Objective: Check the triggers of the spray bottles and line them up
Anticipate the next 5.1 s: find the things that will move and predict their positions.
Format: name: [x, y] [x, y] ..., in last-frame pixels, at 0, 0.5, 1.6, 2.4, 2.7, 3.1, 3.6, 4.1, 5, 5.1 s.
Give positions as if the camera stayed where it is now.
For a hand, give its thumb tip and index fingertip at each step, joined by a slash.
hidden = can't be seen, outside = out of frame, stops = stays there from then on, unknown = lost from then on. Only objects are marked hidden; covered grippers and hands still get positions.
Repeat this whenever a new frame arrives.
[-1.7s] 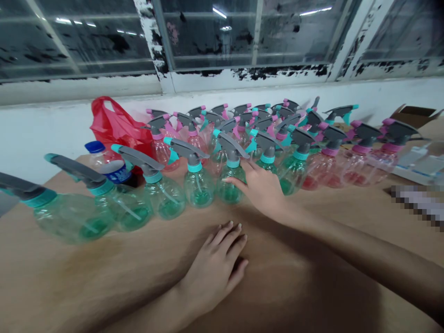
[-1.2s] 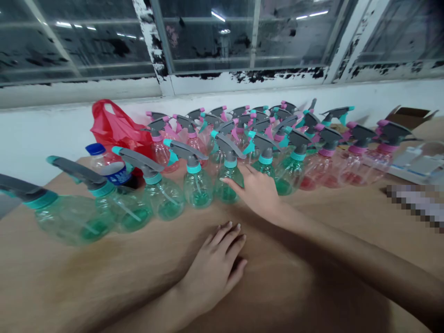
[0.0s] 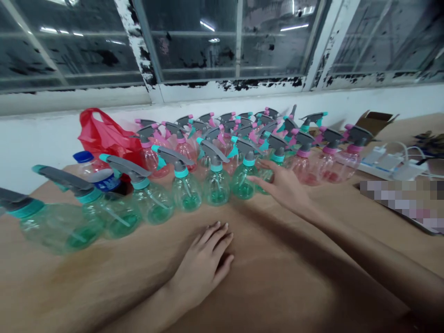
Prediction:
green spray bottle with grey head: [247, 173] [251, 178] [296, 250] [269, 203] [270, 204] [270, 205] [270, 205] [270, 205] [279, 198] [278, 198]
left hand: [229, 255]/[234, 238] [228, 251]/[232, 231] [296, 292]/[279, 229] [253, 241]/[245, 202] [253, 240]/[247, 202] [253, 240]/[250, 204] [253, 236]/[247, 202] [252, 236]/[249, 204] [255, 246]/[250, 210] [255, 246]/[248, 212]
right hand: [252, 176]/[258, 163] [243, 184]/[254, 167] [278, 246]/[260, 219] [253, 193]/[249, 190] [254, 192]/[250, 189] [254, 193]/[248, 187] [255, 192]/[248, 186] stops

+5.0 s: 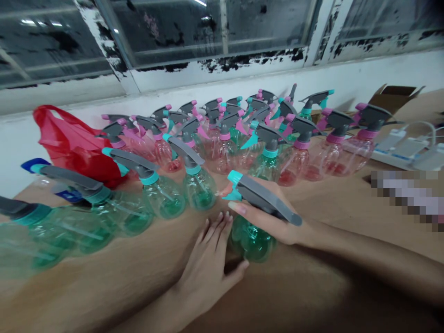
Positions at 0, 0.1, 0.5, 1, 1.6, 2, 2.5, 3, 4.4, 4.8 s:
left hand: [241, 260]/[235, 220] [242, 260]/[234, 221] [245, 261]/[235, 226] [246, 263]/[234, 226] [247, 263]/[234, 224] [246, 262]/[234, 224] [245, 260]/[234, 226] stops
right hand: [232, 211]/[225, 198] [232, 210]/[226, 198] [237, 205]/[229, 196] [235, 205]/[229, 196] [240, 200]/[242, 201] [238, 202]/[234, 194] [239, 209]/[235, 198] [238, 209]/[232, 195] [239, 209]/[234, 198] [238, 206]/[247, 209]

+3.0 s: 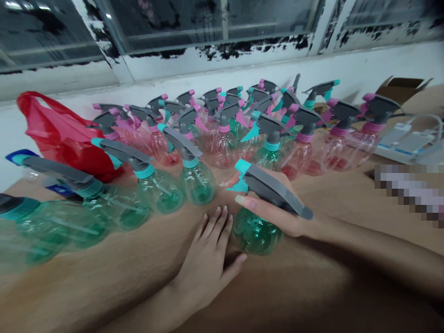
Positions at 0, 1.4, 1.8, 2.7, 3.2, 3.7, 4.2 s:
right hand: [238, 204]/[231, 190] [238, 203]/[234, 192] [238, 201]/[247, 204] [239, 202]/[231, 188] stops

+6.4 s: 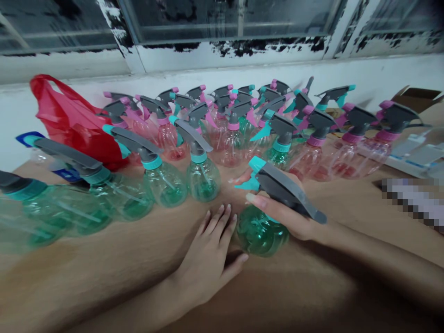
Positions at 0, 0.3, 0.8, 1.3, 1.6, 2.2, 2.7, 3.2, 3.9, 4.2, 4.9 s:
green spray bottle with grey head: [266, 217] [266, 218] [267, 219] [268, 218] [267, 214] [239, 169] [236, 164] stops
green spray bottle with grey head: [277, 157] [277, 157] [277, 157] [277, 157] [277, 157] [277, 157] [277, 157] [277, 157] [297, 158] [313, 200] outside
left hand: [245, 256]/[236, 219] [246, 255]/[237, 219] [244, 255]/[236, 220] [245, 254]/[236, 218] [245, 253]/[235, 218] [237, 245]/[234, 223] [236, 245]/[236, 224] [236, 240]/[236, 221] [236, 227]/[238, 213] [247, 235]/[241, 201] [280, 321]/[275, 246]
right hand: [250, 202]/[245, 188] [249, 201]/[244, 187] [251, 207]/[244, 190] [252, 218]/[245, 188] [259, 235]/[262, 196] [230, 174]/[243, 154] [234, 178]/[248, 149] [279, 163]/[294, 150] [266, 169]/[283, 156] [268, 207]/[287, 186] [255, 306]/[236, 256]

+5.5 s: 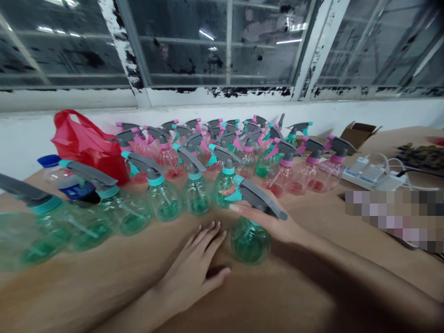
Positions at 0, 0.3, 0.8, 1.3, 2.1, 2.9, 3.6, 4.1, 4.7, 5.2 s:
right hand: [235, 209]/[229, 197] [234, 211]/[224, 198] [240, 206]/[240, 214] [241, 210]/[233, 201] [242, 212]/[233, 201] [241, 210]/[235, 203] [241, 211]/[235, 202] [242, 212]/[234, 201] [240, 209]/[243, 214] [241, 213]/[235, 202]

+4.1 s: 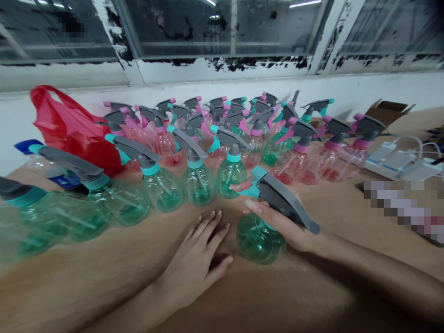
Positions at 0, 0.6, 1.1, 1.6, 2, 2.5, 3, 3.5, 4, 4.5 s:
right hand: [250, 207]/[240, 194] [248, 205]/[251, 210] [249, 208]/[241, 195] [248, 207]/[240, 195] [249, 209]/[241, 195] [249, 208]/[241, 196] [250, 206]/[254, 213] [251, 208]/[244, 198] stops

